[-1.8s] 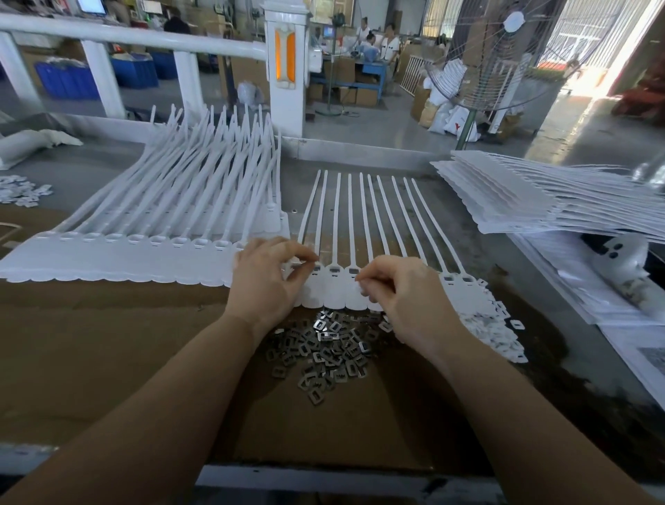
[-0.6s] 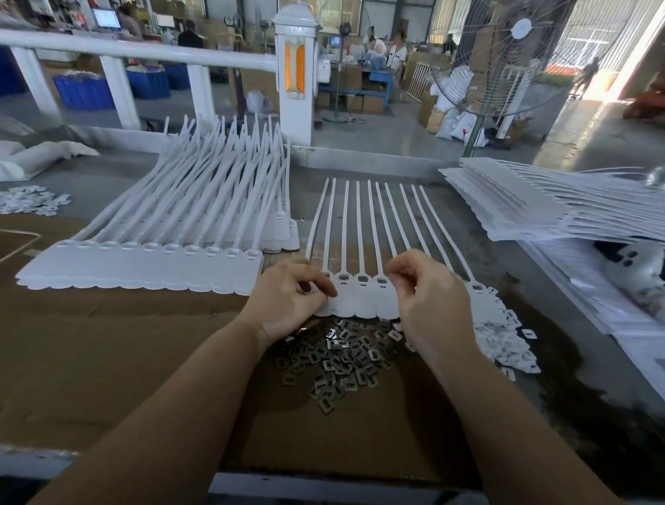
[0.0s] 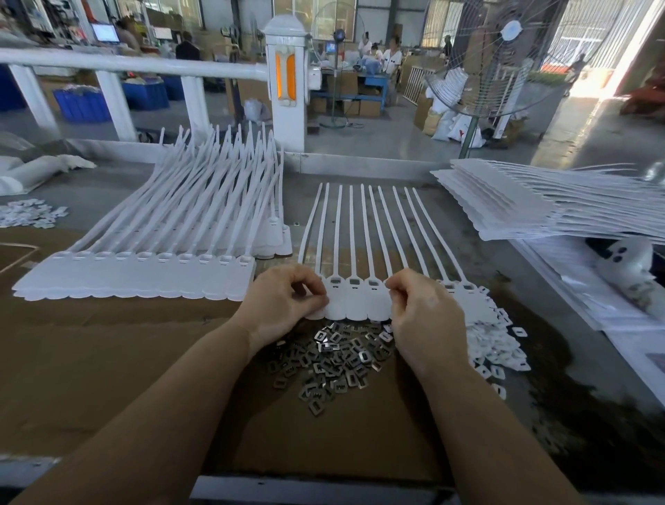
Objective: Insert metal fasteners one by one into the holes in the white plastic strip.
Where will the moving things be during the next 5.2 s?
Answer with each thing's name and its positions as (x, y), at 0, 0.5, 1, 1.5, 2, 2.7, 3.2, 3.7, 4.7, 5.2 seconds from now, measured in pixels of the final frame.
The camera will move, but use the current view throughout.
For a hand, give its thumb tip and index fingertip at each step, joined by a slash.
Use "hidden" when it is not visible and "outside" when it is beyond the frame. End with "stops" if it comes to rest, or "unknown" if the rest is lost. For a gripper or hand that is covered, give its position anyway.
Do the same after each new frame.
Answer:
left hand: (328, 299)/(326, 297) (295, 248)/(306, 248) (290, 261)/(292, 261) (290, 272)/(298, 272) (283, 273)/(298, 267) (286, 273)/(297, 275) (288, 275)/(298, 276) (287, 271)/(303, 263) (317, 259)/(321, 260) (313, 265)/(316, 266)
right hand: (396, 287)/(387, 284) (393, 297)/(384, 292) (392, 299)/(383, 295) (392, 299)/(385, 296) (392, 299)/(383, 296) (397, 297)/(382, 293) (380, 340)/(368, 327) (385, 299)/(378, 303) (388, 276)/(381, 271) (388, 278)/(383, 274)

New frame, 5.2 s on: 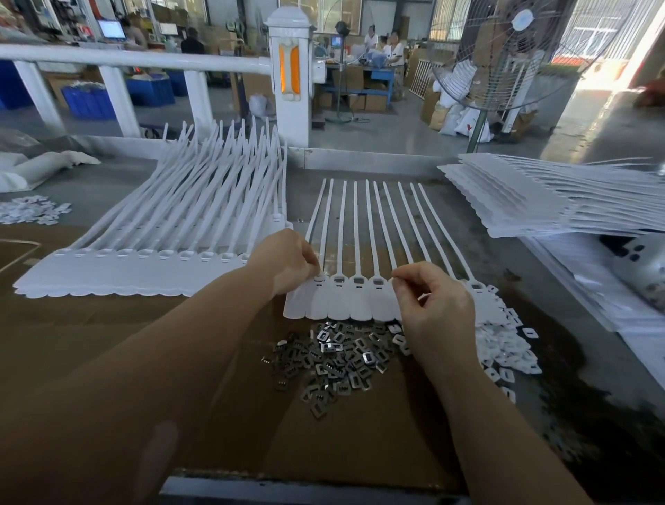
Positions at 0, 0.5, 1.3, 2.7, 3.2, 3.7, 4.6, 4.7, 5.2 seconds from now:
left hand: (317, 263)/(320, 263) (318, 272)/(324, 272) (408, 335)/(416, 333) (341, 269)/(343, 269) (339, 272)/(345, 273) (332, 267)/(346, 265) (332, 268)/(340, 270) (332, 270)/(342, 270) (325, 271)/(335, 269)
right hand: (394, 277)/(388, 273) (399, 274)/(394, 271) (436, 265)/(430, 259) (402, 278)/(396, 273) stops

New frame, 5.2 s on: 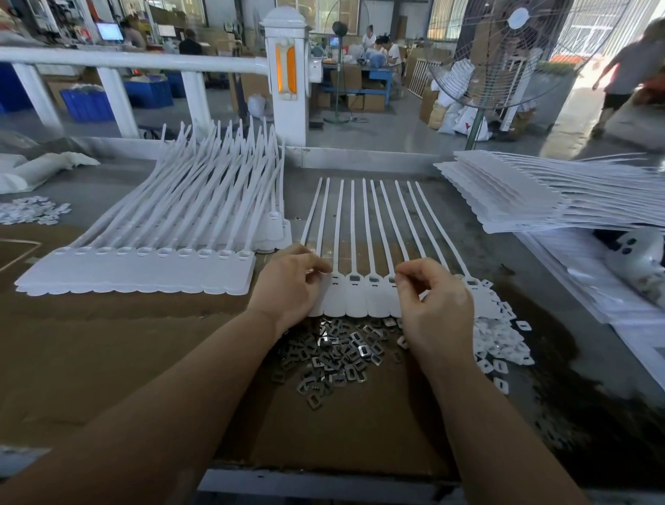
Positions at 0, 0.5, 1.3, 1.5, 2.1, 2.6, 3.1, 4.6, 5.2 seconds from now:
left hand: (321, 266)/(331, 265) (331, 276)/(331, 268) (329, 268)/(327, 266) (324, 264)/(322, 264) (419, 330)/(406, 325) (415, 328)/(408, 322) (340, 263)/(345, 260) (345, 268)/(347, 269) (349, 268)/(349, 271)
right hand: (397, 273)/(392, 268) (386, 282)/(381, 277) (432, 260)/(424, 256) (439, 258)/(434, 253) (433, 260)/(427, 254) (429, 263)/(423, 258) (419, 265)/(414, 259) (415, 265)/(409, 261) (415, 265)/(407, 260)

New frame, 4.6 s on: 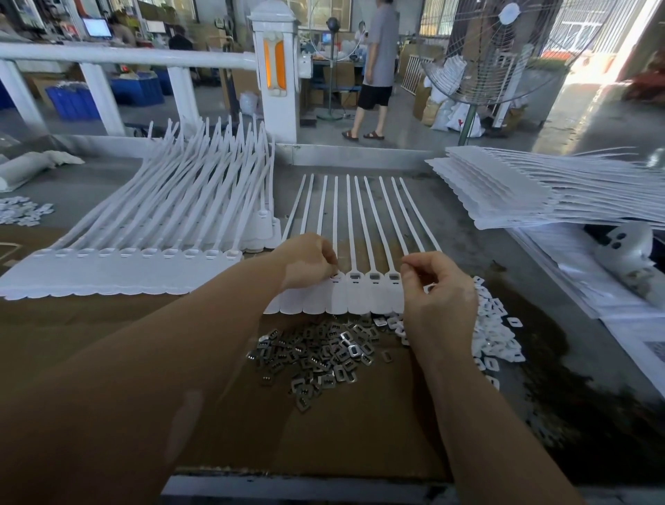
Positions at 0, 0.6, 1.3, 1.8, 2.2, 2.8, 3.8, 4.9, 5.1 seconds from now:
white plastic strip of seal ties: (355, 274) (354, 273) (353, 273) (354, 275) (354, 275) (355, 275) (357, 288) (353, 275) (354, 275)
small white fastener: (338, 272) (338, 271) (334, 272) (339, 271) (334, 272) (335, 270) (376, 262) (334, 273) (335, 273)
left hand: (336, 266)/(338, 268) (339, 266)/(339, 270) (333, 265)/(332, 271) (334, 266)/(339, 270) (333, 264)/(332, 268) (338, 260)/(337, 264) (373, 259)/(368, 250) (335, 272)/(334, 267) (335, 272)/(337, 269)
right hand: (406, 263)/(399, 258) (405, 262)/(397, 258) (404, 263)/(397, 257) (404, 263)/(399, 257) (404, 263)/(399, 257) (404, 264)/(398, 258) (379, 262)/(374, 266) (400, 255)/(390, 264) (400, 255)/(391, 264)

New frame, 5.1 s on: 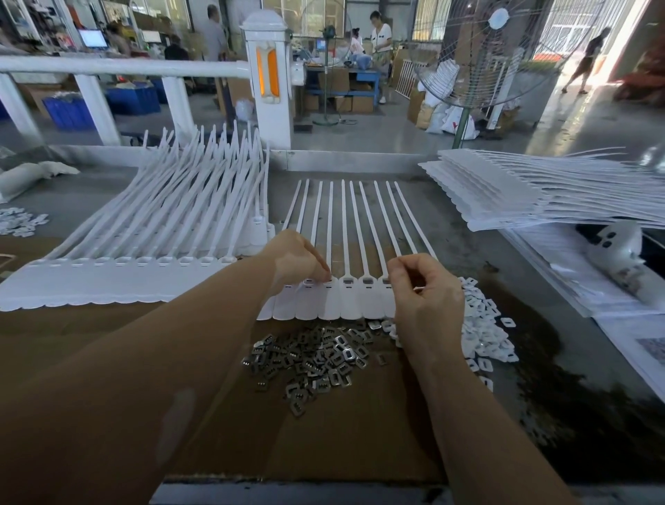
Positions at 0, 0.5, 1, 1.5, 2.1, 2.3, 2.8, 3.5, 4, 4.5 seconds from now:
left hand: (330, 277)/(332, 273) (333, 279)/(329, 273) (326, 279)/(332, 270) (323, 273)/(324, 267) (315, 275)/(330, 268) (318, 279)/(329, 272) (322, 282)/(318, 274) (322, 279)/(323, 273) (324, 279)/(327, 274) (320, 278)/(329, 276)
right hand: (393, 258)/(384, 267) (413, 254)/(402, 265) (416, 253)/(405, 265) stops

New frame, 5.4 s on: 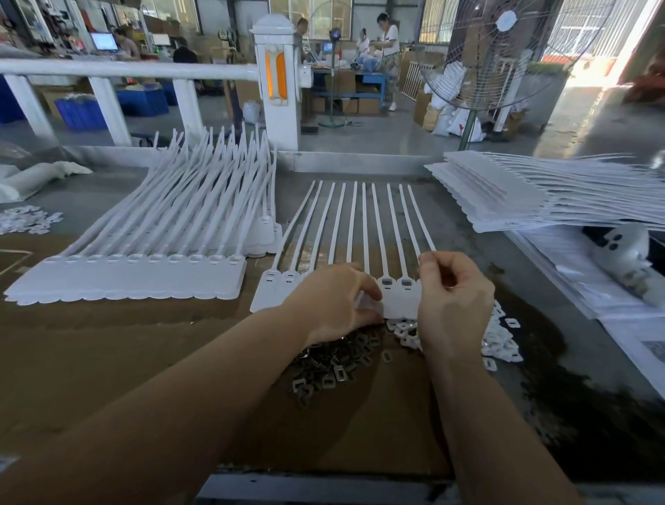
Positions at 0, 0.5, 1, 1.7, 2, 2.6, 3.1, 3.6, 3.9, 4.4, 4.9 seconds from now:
left hand: (388, 311)/(384, 293) (383, 311)/(383, 307) (376, 307)/(376, 286) (366, 293)/(361, 282) (357, 300)/(362, 297) (375, 315)/(379, 308) (349, 274)/(350, 270) (330, 260)/(339, 252) (337, 260)/(347, 253) (337, 267)/(353, 257) (316, 255)/(331, 251)
right hand: (428, 251)/(417, 262) (429, 250)/(418, 259) (428, 251)/(418, 261) (427, 251)/(416, 261) (427, 253)/(415, 260) (394, 276)/(381, 264) (374, 291)/(364, 295) stops

